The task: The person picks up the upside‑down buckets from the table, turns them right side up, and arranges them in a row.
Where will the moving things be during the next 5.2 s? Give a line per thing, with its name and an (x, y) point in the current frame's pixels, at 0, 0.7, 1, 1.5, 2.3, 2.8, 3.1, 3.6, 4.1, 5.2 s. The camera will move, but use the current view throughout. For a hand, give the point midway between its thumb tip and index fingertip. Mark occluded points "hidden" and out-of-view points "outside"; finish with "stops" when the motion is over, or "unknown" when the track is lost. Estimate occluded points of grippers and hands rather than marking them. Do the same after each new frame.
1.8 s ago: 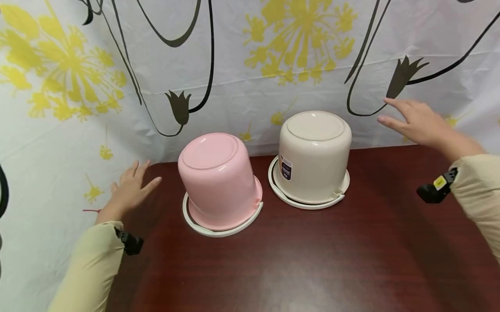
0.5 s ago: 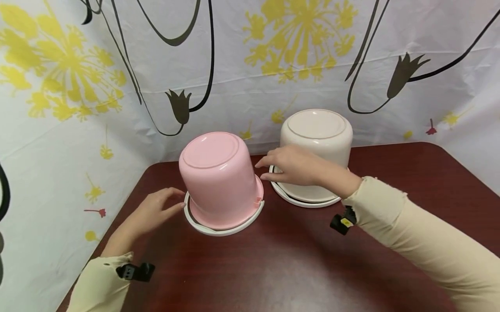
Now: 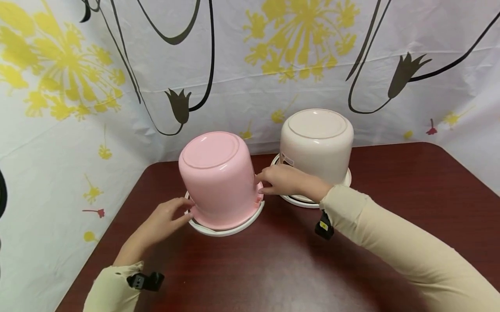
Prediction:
pink plastic bucket: (220, 182) (220, 182) (220, 182) (220, 181) (220, 179) (218, 171) (218, 168) (216, 164) (212, 158) (211, 152)
left hand: (198, 210) (213, 225) (217, 230) (216, 231) (216, 227) (211, 218) (208, 215) (205, 209) (201, 203) (195, 184)
right hand: (262, 189) (267, 195) (269, 196) (267, 197) (267, 195) (267, 190) (265, 185) (264, 179) (264, 173) (262, 144)

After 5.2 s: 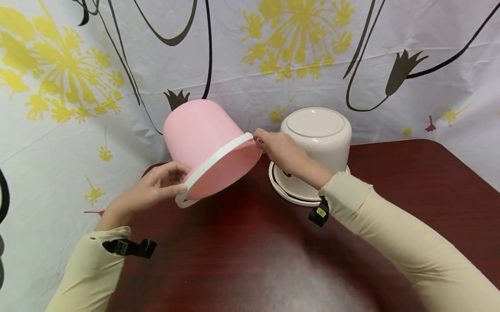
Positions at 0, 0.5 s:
left hand: (194, 183) (191, 171)
right hand: (260, 143) (256, 126)

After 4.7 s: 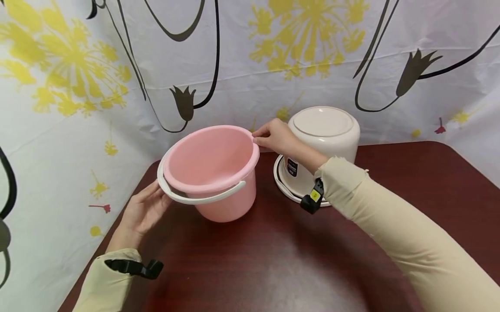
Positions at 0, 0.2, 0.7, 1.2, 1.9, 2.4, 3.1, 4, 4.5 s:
left hand: (166, 178) (168, 184) (183, 192) (183, 193) (201, 219) (262, 216) (309, 190) (308, 199) (307, 200)
right hand: (257, 138) (257, 138) (258, 138) (257, 139) (288, 151) (323, 166) (359, 176) (360, 181) (360, 181)

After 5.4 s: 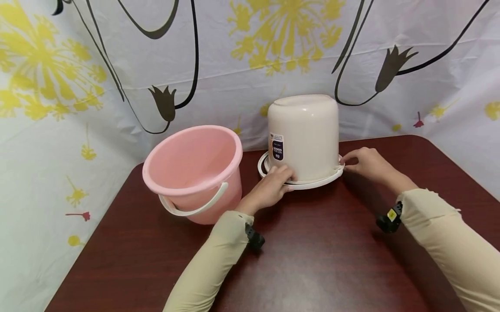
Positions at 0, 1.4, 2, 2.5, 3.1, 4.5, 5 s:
cream plastic bucket: (303, 142) (317, 152) (325, 155) (322, 146) (321, 144) (319, 158) (319, 159)
left hand: (299, 185) (305, 159) (287, 150) (276, 143) (273, 138) (271, 146) (270, 145)
right hand: (347, 166) (371, 118) (369, 115) (376, 124) (379, 124) (369, 123) (368, 123)

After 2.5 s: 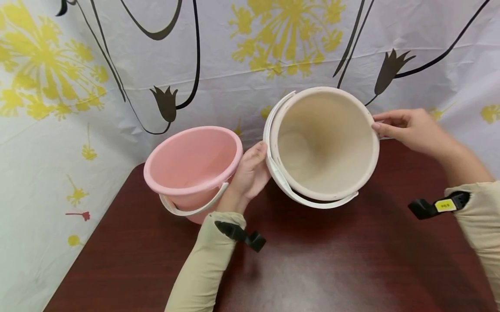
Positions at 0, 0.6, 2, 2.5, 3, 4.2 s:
cream plastic bucket: (323, 146) (322, 143) (320, 158) stops
left hand: (277, 142) (273, 138) (272, 146) (271, 145) (271, 151) (276, 169)

